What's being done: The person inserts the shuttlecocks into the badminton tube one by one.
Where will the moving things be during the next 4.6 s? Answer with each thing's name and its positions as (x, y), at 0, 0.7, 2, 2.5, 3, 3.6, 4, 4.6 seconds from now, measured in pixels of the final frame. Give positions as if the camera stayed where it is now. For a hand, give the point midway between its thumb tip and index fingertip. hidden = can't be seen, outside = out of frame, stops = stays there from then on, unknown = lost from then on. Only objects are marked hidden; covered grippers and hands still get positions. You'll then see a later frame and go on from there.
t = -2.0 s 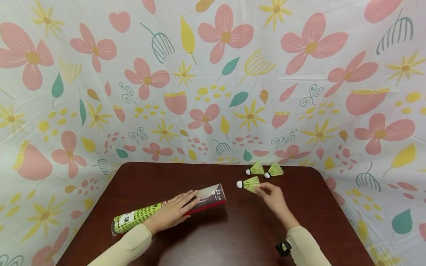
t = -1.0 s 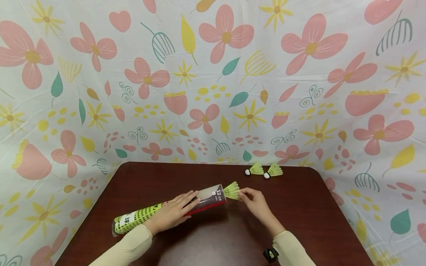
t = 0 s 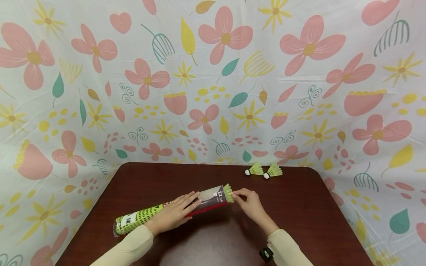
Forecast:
right hand: (238, 195) (236, 198) (234, 199) (249, 184) (275, 171) (285, 172) (285, 175) (283, 182)

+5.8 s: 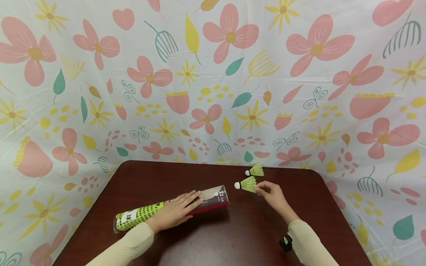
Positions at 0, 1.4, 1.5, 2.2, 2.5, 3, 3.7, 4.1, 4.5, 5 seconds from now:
yellow shuttlecock: (246, 185) (232, 193) (231, 193) (229, 195) (227, 195) hidden hidden hidden hidden hidden
right hand: (263, 190) (243, 198) (243, 199) (239, 201) (236, 201) (235, 201) (236, 203) (242, 193) (266, 175) (271, 173)

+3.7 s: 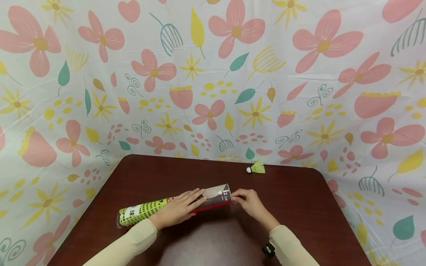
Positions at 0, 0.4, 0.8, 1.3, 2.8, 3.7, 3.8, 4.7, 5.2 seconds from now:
yellow shuttlecock: (256, 168) (256, 168) (256, 168) (256, 168) (252, 174) (247, 175) (246, 175) (234, 185) (229, 187)
right hand: (237, 199) (244, 190) (267, 173) (273, 170) (266, 177) (262, 177) (260, 178) (248, 188) (240, 191)

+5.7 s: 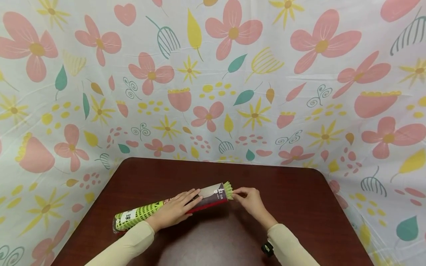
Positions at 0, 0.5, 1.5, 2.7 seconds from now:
shuttlecock tube: (170, 208) (170, 209) (172, 210) (167, 197)
left hand: (204, 207) (204, 208) (206, 209) (199, 188)
right hand: (238, 195) (235, 196) (235, 197) (258, 208)

